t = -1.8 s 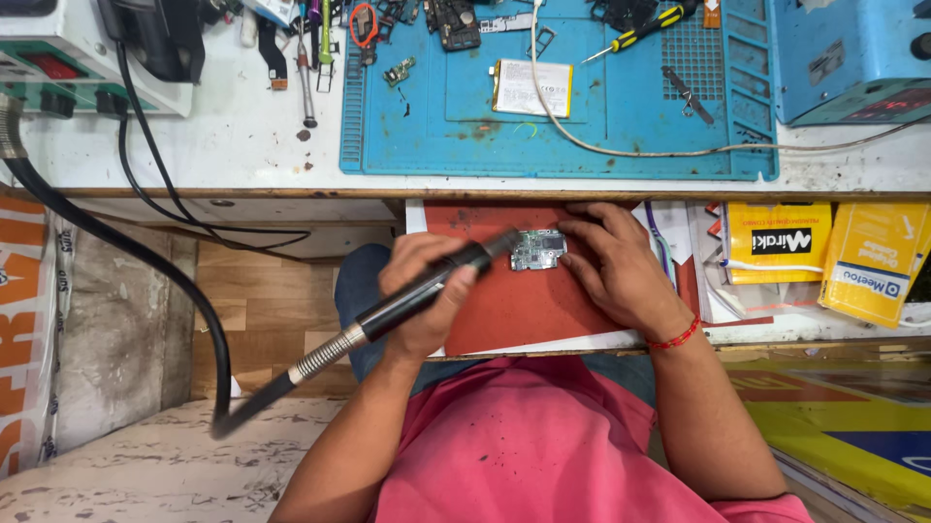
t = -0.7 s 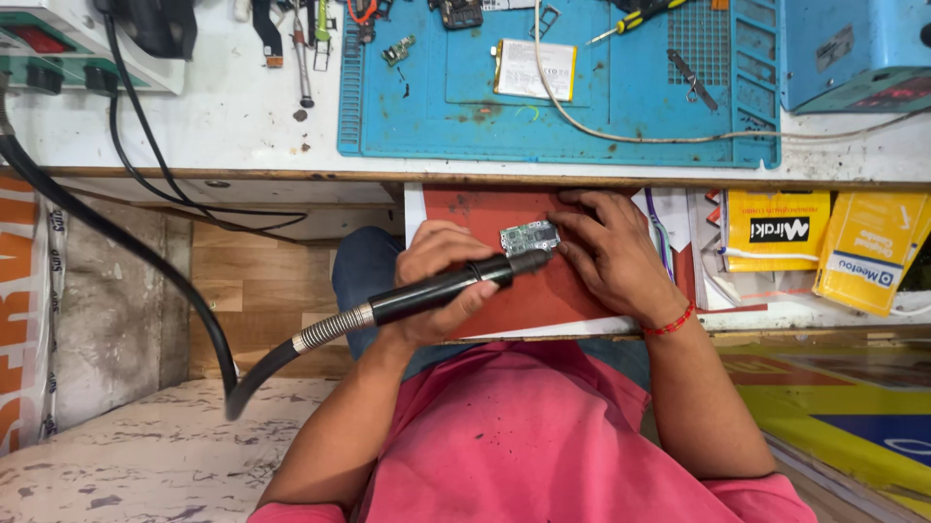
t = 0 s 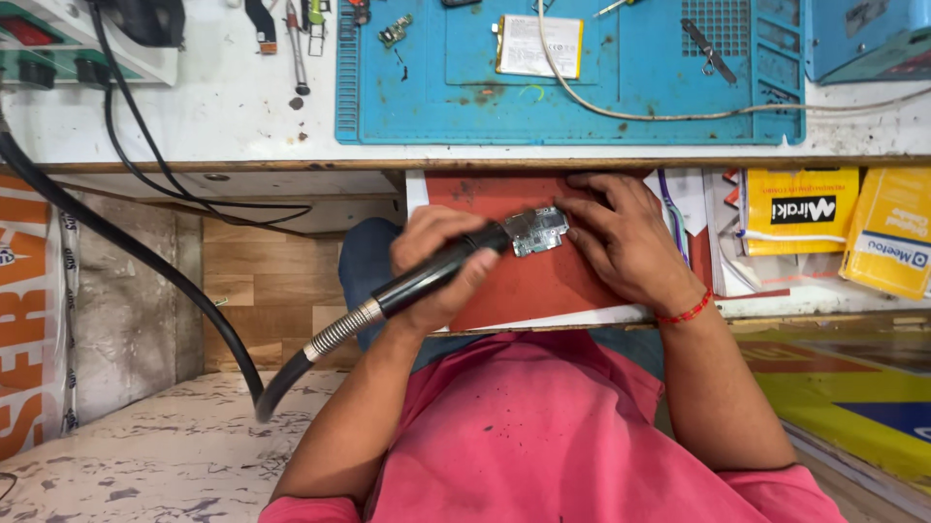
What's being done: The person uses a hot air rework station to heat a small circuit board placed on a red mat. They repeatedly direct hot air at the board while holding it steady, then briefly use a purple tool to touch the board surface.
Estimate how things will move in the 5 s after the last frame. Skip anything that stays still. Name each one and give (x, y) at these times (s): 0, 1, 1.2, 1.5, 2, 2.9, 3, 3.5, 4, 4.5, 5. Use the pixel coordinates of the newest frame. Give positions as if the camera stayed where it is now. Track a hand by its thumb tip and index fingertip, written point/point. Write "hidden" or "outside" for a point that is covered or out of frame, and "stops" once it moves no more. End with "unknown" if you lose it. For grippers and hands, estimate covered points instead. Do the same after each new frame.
left hand: (495, 256)/(481, 230) (504, 273)/(490, 237) (492, 252)/(480, 226) (497, 270)/(486, 237) (489, 271)/(483, 242) (490, 257)/(481, 230) (493, 262)/(481, 235) (498, 259)/(483, 232) (494, 249)/(476, 222) (492, 247)/(476, 222) (486, 248)/(473, 220)

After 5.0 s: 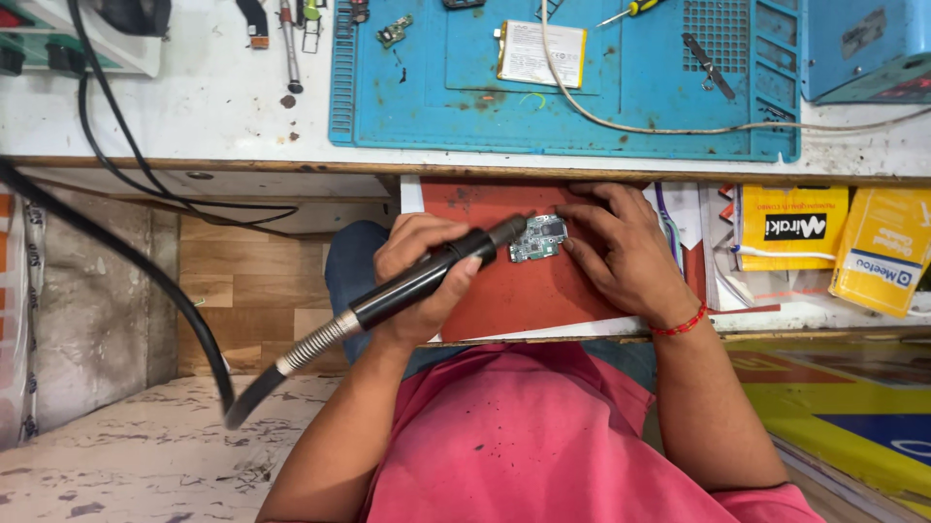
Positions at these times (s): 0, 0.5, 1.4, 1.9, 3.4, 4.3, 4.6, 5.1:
left hand: (477, 262)/(465, 233) (476, 263)/(463, 237) (487, 269)/(473, 238) (486, 265)/(473, 236) (487, 265)/(472, 236) (475, 263)/(463, 242) (479, 278)/(469, 251) (495, 285)/(484, 251)

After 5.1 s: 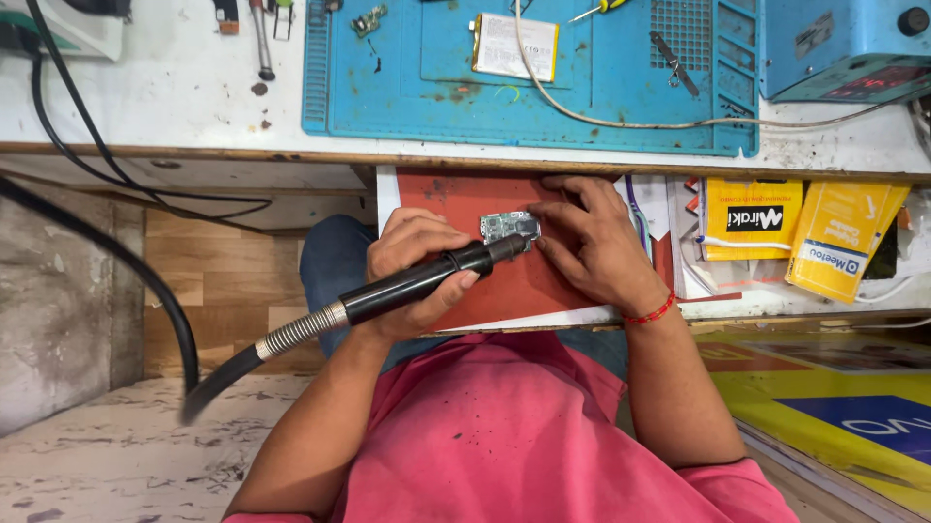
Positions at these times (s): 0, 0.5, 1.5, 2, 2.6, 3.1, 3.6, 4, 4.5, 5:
black hot air gun handle: (413, 283) (416, 288) (412, 286) (410, 283) (402, 273) (401, 268) (397, 269) (396, 268) (401, 265) (407, 270)
left hand: (475, 277)/(464, 243) (477, 282)/(466, 248) (476, 277)/(464, 246) (474, 273)/(461, 241) (459, 252)/(443, 227) (461, 246)/(447, 225) (456, 247)/(442, 224) (452, 243)/(437, 220) (458, 246)/(442, 217) (468, 256)/(451, 226)

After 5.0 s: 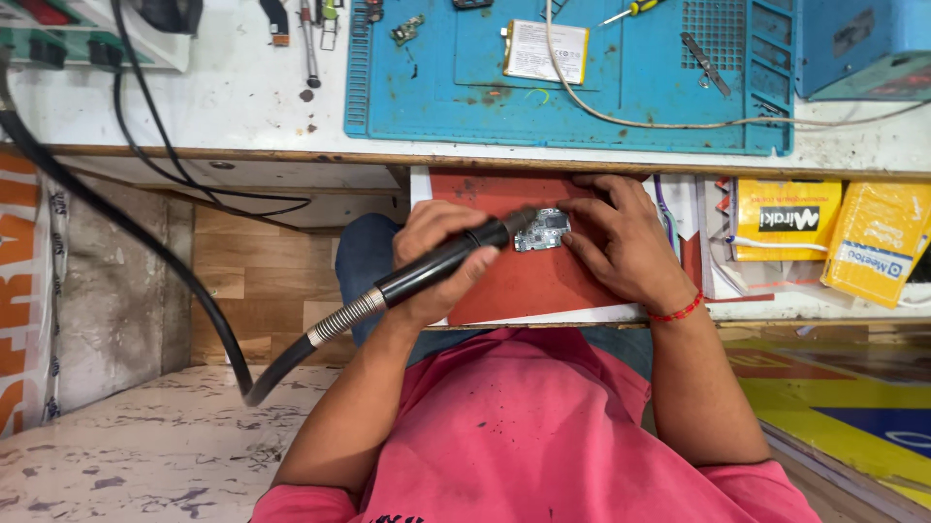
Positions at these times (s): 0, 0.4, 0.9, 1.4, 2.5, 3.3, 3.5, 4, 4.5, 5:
left hand: (498, 252)/(482, 223) (486, 243)/(474, 222) (483, 243)/(471, 219) (499, 263)/(484, 228) (495, 249)/(479, 220) (494, 269)/(486, 242) (492, 263)/(482, 238) (495, 265)/(484, 234) (505, 266)/(491, 236) (485, 241)/(470, 217)

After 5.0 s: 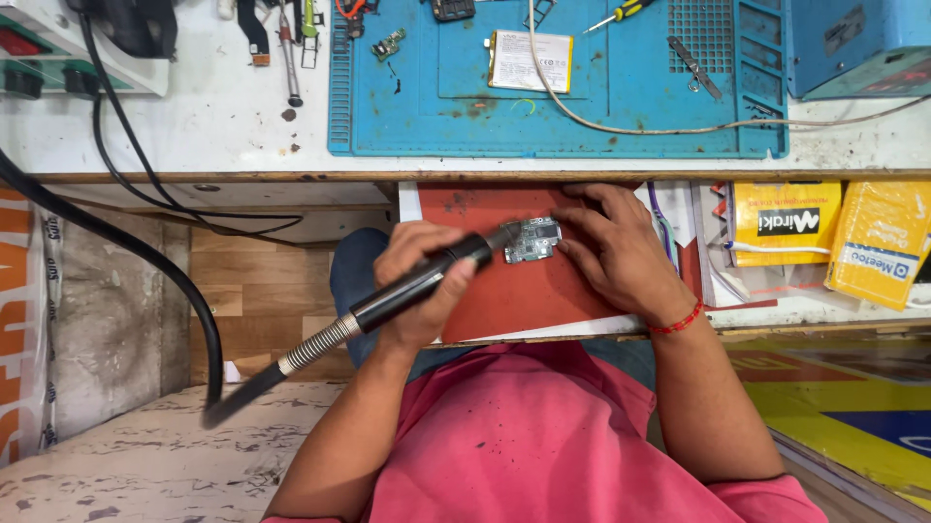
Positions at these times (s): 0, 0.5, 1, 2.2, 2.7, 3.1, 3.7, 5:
black hot air gun handle: (417, 285) (423, 286) (423, 290) (422, 298) (423, 296) (415, 287) (427, 287) (435, 294)
left hand: (473, 261)/(457, 236) (480, 273)/(468, 250) (483, 277)/(471, 247) (484, 280)/(471, 255) (483, 286)/(474, 258) (474, 267)/(461, 243) (481, 265)/(468, 241) (497, 286)/(482, 253)

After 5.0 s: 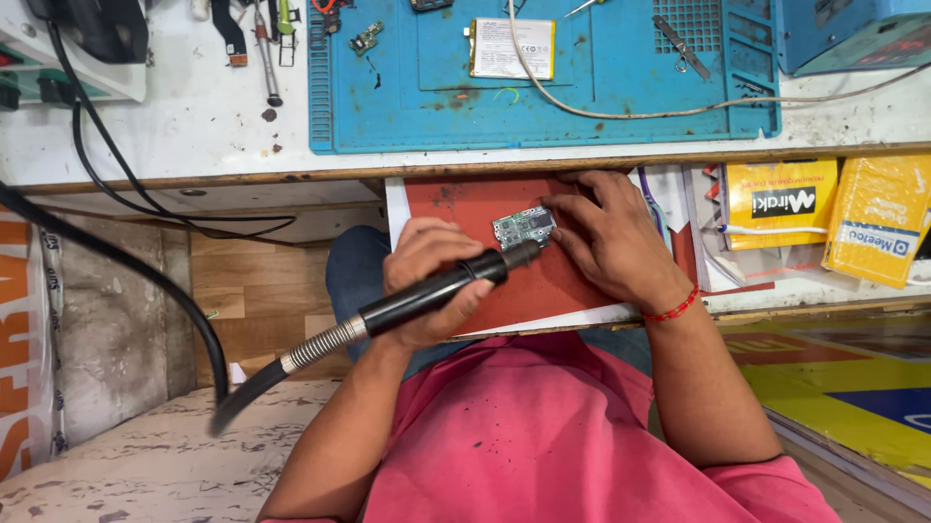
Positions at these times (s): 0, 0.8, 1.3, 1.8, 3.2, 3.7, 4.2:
black hot air gun handle: (429, 293) (424, 290) (415, 282) (392, 275) (419, 286) stops
left hand: (492, 284)/(476, 251) (484, 281)/(469, 244) (473, 261)/(453, 233) (436, 242)/(425, 223) (474, 262)/(458, 238) (464, 258)/(448, 231) (472, 261)/(457, 236)

